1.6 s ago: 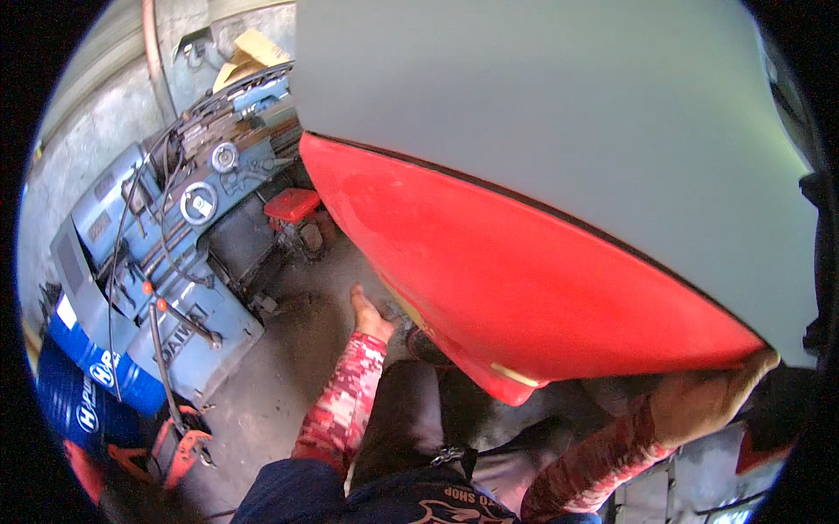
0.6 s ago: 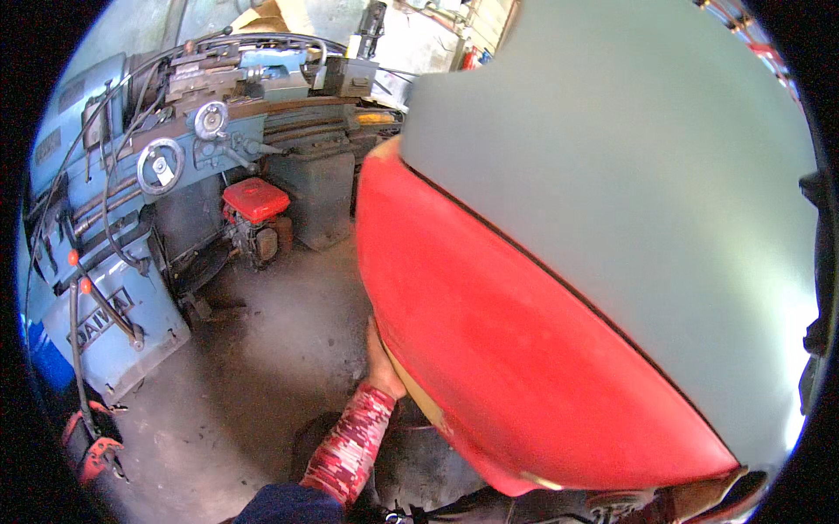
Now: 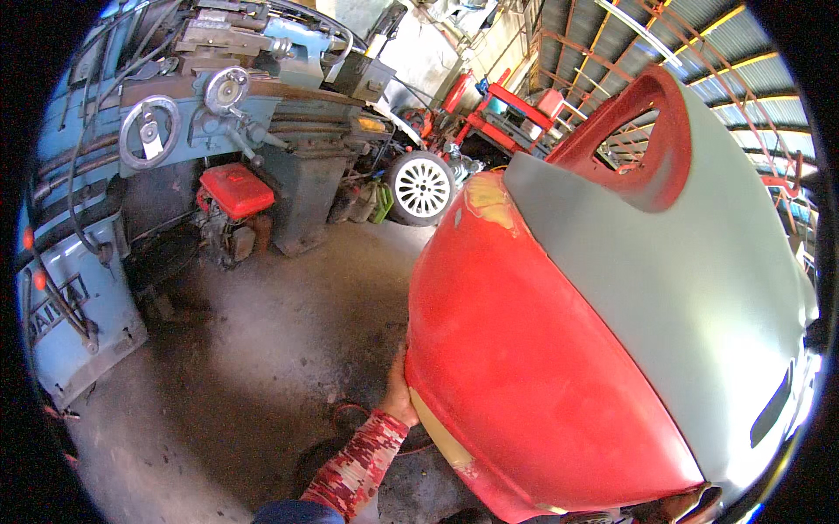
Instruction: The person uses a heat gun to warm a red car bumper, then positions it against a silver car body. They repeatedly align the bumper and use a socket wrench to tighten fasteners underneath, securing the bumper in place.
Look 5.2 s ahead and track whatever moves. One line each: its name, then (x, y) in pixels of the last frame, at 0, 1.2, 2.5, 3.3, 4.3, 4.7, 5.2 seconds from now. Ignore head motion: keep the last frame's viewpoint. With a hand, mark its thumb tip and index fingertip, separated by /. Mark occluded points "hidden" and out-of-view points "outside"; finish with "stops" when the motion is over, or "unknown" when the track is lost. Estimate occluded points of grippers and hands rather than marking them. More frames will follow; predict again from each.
red car bumper: (524, 373) (499, 378) (460, 232) (470, 212) (481, 188) (491, 180) (506, 175)
left hand: (404, 347)/(436, 342) (504, 236)/(500, 208) (415, 251)/(412, 281) (427, 247)/(398, 279) (441, 232)/(435, 258) (431, 196)/(414, 211) (539, 174)/(539, 176)
right hand: (722, 467)/(717, 462) (676, 173)/(679, 176) (587, 444)/(571, 457) (503, 482)/(482, 497) (396, 362)/(363, 370) (447, 315)/(397, 308) (451, 287)/(409, 269)

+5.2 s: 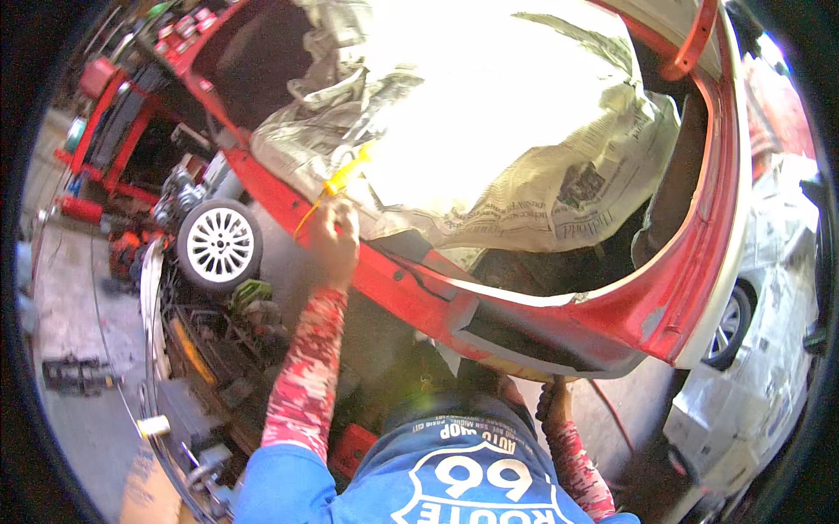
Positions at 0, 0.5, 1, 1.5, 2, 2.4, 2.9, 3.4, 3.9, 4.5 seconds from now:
red car bumper: (413, 301) (371, 289) (370, 289) (348, 269) (338, 264) (336, 258) (340, 252) (630, 276) stops
work lamp with yellow handle: (372, 147) (385, 121) (350, 320) (425, 353) (431, 352) (431, 351) (484, 346) (510, 320) (519, 332) (511, 332)
left hand: (351, 213)/(346, 206) (341, 179)/(334, 172) (307, 309)/(289, 289) (344, 331)/(331, 308) (361, 328)/(353, 306) (375, 332)/(363, 313) (403, 355)/(394, 336) (444, 334)/(442, 299) (443, 341)/(450, 318) (589, 463)/(593, 451)
right hand: (560, 370)/(550, 391) (554, 383)/(541, 389) (554, 383)/(546, 391) (551, 379)/(547, 384) (546, 377)/(545, 380) (542, 377)/(545, 377) (546, 369)/(547, 375) (543, 419)/(553, 405) (504, 441)/(513, 433) (596, 453)/(590, 445)

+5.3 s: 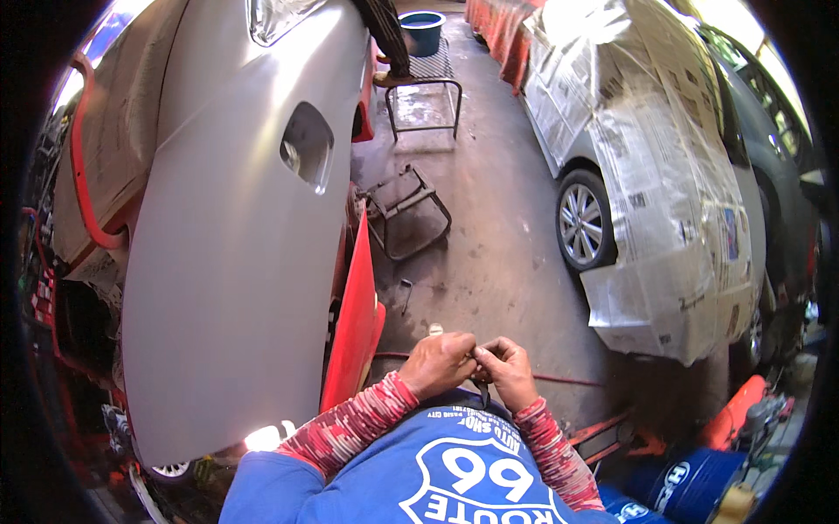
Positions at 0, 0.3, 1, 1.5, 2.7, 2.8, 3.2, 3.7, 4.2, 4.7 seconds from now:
left hand: (473, 358)/(464, 351) (458, 265)/(450, 269) (415, 232)/(418, 244) (411, 226)/(418, 233) (401, 295)/(407, 301) (403, 292)/(409, 299) (407, 269)/(409, 269) (516, 247)/(517, 250) (455, 266)/(462, 265) (380, 257)/(378, 260)
right hand: (479, 350)/(478, 354) (517, 263)/(514, 264) (601, 249)/(602, 256) (610, 214)/(613, 220) (504, 162)/(506, 167) (479, 145)/(482, 151) (398, 144)/(398, 151) (406, 168)/(404, 174) (371, 198)/(357, 200) (370, 197)/(349, 195)

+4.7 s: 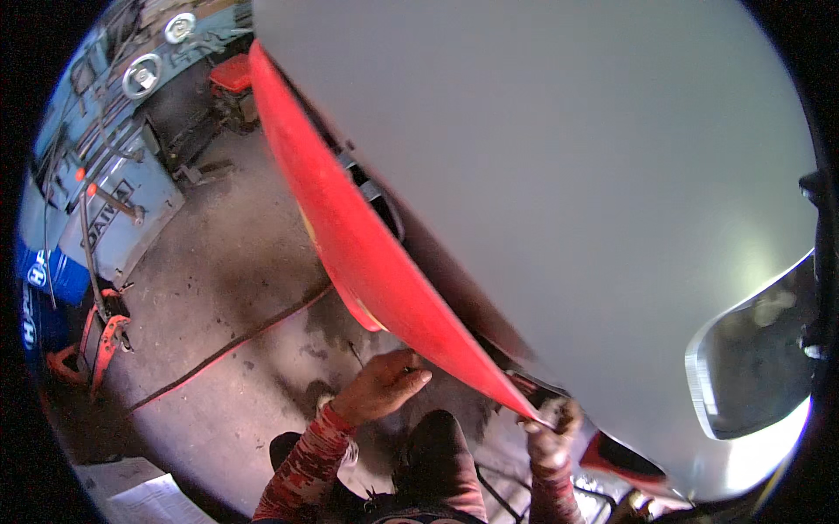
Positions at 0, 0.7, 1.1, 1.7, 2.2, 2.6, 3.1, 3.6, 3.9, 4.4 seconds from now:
red car bumper: (367, 255) (426, 256) (449, 240) (490, 231) (494, 220) (485, 211) (496, 223) (470, 232) (454, 242) (443, 243)
left hand: (420, 378)/(420, 372) (370, 386)/(371, 377) (388, 410)/(391, 394) (528, 386)/(532, 370) (476, 354)/(517, 364) (453, 346)/(507, 357) (466, 348)/(511, 363) (506, 370)/(542, 355) (539, 389)/(556, 375) (563, 388)/(575, 378)
right hand: (523, 432)/(553, 400) (576, 391)/(584, 374) (573, 403)/(593, 380) (593, 403)/(600, 375) (597, 420)/(596, 394) (593, 419)/(587, 378) (591, 423)/(606, 385) (584, 418)/(610, 386) (590, 400)/(591, 379) (589, 363)/(599, 356)

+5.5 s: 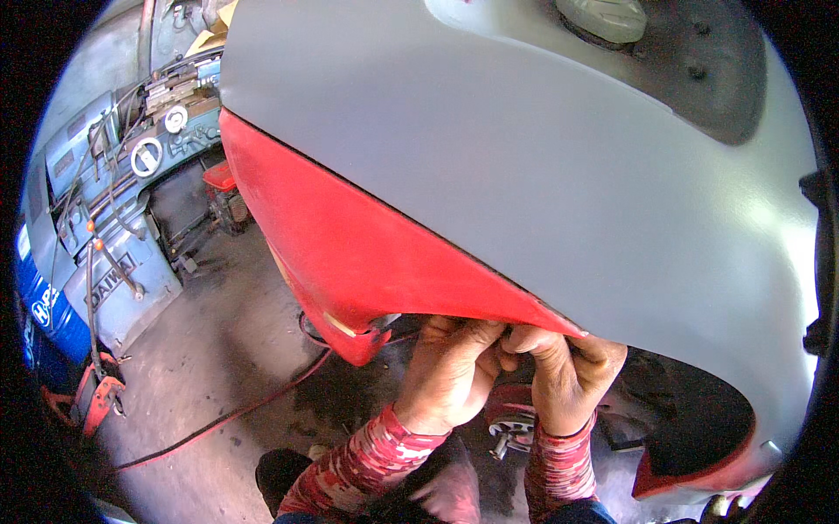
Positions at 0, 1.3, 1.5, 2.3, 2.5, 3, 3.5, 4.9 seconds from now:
red car bumper: (361, 242) (394, 244) (405, 254) (400, 257) (398, 256) (396, 258) (390, 256) (404, 274)
left hand: (489, 316)/(495, 296) (414, 279)/(467, 319) (424, 296)/(482, 324) (419, 299)/(470, 311) (413, 297)/(464, 312) (412, 303)/(472, 313) (422, 306)/(457, 313) (415, 312)/(458, 322)
right hand: (514, 326)/(516, 329) (530, 318)/(527, 307) (547, 337)/(523, 320) (572, 303)/(528, 283) (587, 299)/(535, 282) (593, 302)/(547, 291) (600, 336)/(544, 323) (570, 336)/(519, 316)

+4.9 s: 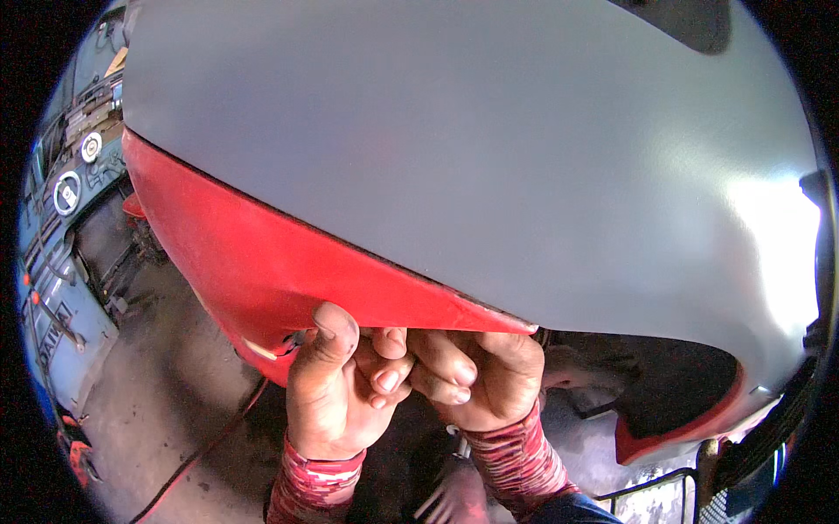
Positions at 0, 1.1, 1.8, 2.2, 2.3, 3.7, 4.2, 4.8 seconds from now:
red car bumper: (282, 269) (280, 254) (268, 254) (264, 250) (262, 250) (207, 289) (206, 321) (214, 293)
left hand: (303, 314)/(361, 319) (307, 296)/(347, 307) (320, 289)/(348, 319) (313, 286)/(357, 303) (309, 283)/(361, 297) (263, 346)/(350, 330) (244, 373)/(318, 369) (257, 416)/(379, 460)
right hand: (507, 315)/(436, 300) (491, 295)/(449, 278) (479, 278)/(439, 278) (466, 282)/(420, 270) (463, 284)/(415, 274) (489, 343)/(385, 352) (476, 375)/(353, 329) (631, 377)/(619, 310)

